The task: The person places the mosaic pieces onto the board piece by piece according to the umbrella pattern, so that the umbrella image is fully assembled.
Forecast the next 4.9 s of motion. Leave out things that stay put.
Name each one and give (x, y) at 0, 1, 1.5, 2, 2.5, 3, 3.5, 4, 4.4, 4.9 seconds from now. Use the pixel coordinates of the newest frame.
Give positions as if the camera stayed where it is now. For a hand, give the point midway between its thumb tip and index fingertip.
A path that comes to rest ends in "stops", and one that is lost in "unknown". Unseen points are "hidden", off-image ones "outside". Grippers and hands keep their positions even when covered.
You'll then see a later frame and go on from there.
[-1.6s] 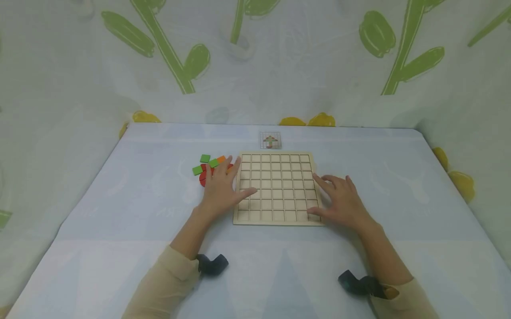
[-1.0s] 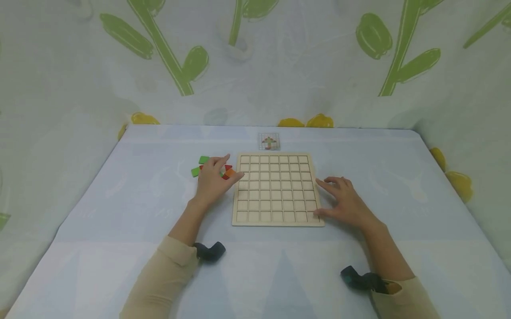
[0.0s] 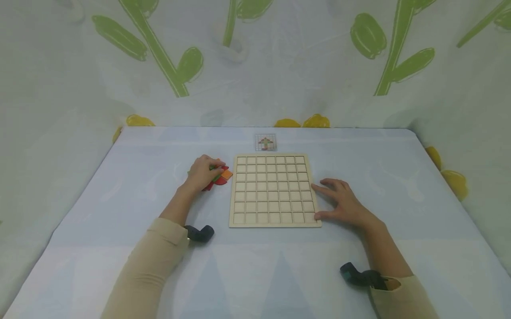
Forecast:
red triangle tile: (225, 167) (228, 164) (229, 164) (230, 162) (237, 162) (246, 164) (260, 166) (272, 167) stops
left hand: (221, 168) (222, 164) (224, 163) (225, 163) (232, 162) (243, 164) (257, 165) (269, 167) stops

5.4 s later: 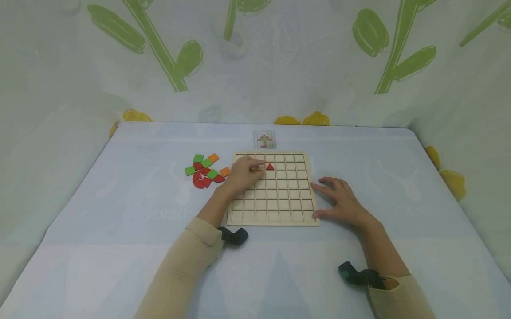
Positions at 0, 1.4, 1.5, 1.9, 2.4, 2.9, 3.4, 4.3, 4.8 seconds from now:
red quarter-circle tile: (198, 167) (198, 167) (198, 167) (198, 167) (198, 167) (195, 166) (195, 171) (197, 180) (208, 183)
green square tile: (190, 170) (190, 170) (190, 170) (190, 170) (190, 170) (187, 170) (185, 173) (186, 179) (184, 179)
left hand: (265, 167) (226, 165) (221, 166) (206, 166) (196, 164) (195, 166) (191, 171) (198, 181) (208, 185)

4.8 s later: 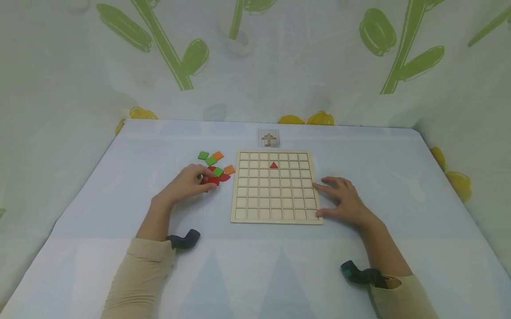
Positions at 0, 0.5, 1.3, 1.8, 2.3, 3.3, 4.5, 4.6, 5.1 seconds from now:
red quarter-circle tile: (212, 181) (226, 180) (249, 179) (261, 175) stops
left hand: (213, 183) (224, 182) (248, 182) (260, 177) (264, 174) (267, 173) (244, 190) (240, 192) (226, 195)

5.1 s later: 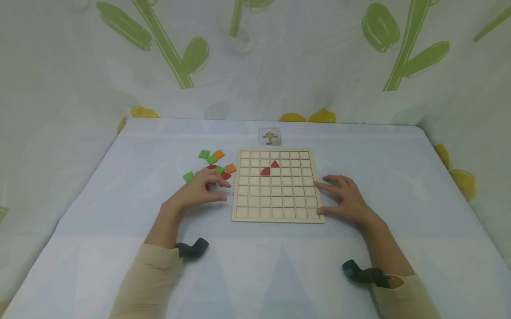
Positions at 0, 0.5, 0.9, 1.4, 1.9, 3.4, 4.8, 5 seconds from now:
red quarter-circle tile: (204, 186) (204, 186) (205, 187) (208, 189) (214, 192) (238, 183) (255, 180) (256, 181)
left hand: (227, 194) (208, 191) (205, 188) (209, 192) (214, 193) (239, 184) (257, 183) (255, 182)

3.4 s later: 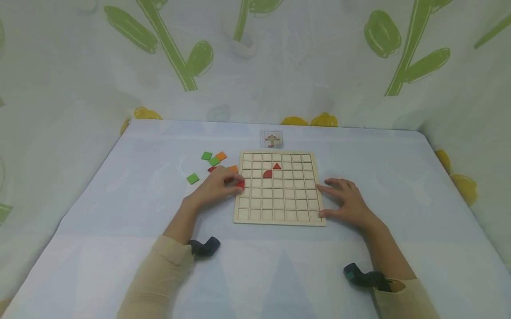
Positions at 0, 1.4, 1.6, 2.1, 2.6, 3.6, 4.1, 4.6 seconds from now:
red quarter-circle tile: (240, 185) (257, 182) stops
red quarter-circle tile: hidden hidden hidden hidden (227, 178) (232, 185) (232, 182) (242, 181)
left hand: (241, 187) (259, 185) (257, 185) (243, 185) (231, 179) (233, 185) (230, 184) (241, 182)

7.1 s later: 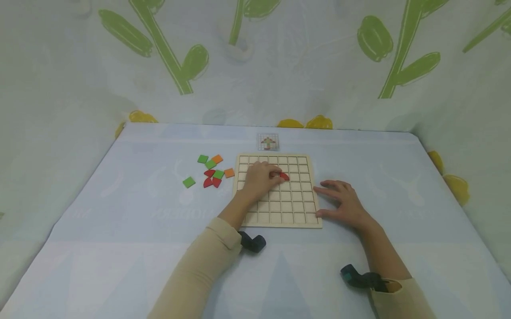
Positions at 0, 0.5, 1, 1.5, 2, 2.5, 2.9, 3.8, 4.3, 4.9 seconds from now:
red quarter-circle tile: (216, 183) (216, 183) (216, 183) (216, 183) (216, 183) (216, 183) (216, 183) (222, 190) (226, 188) (228, 187)
left hand: (282, 176) (272, 178) (264, 183) (253, 191) (234, 193) (218, 187) (213, 184) (223, 193) (224, 189) (225, 187)

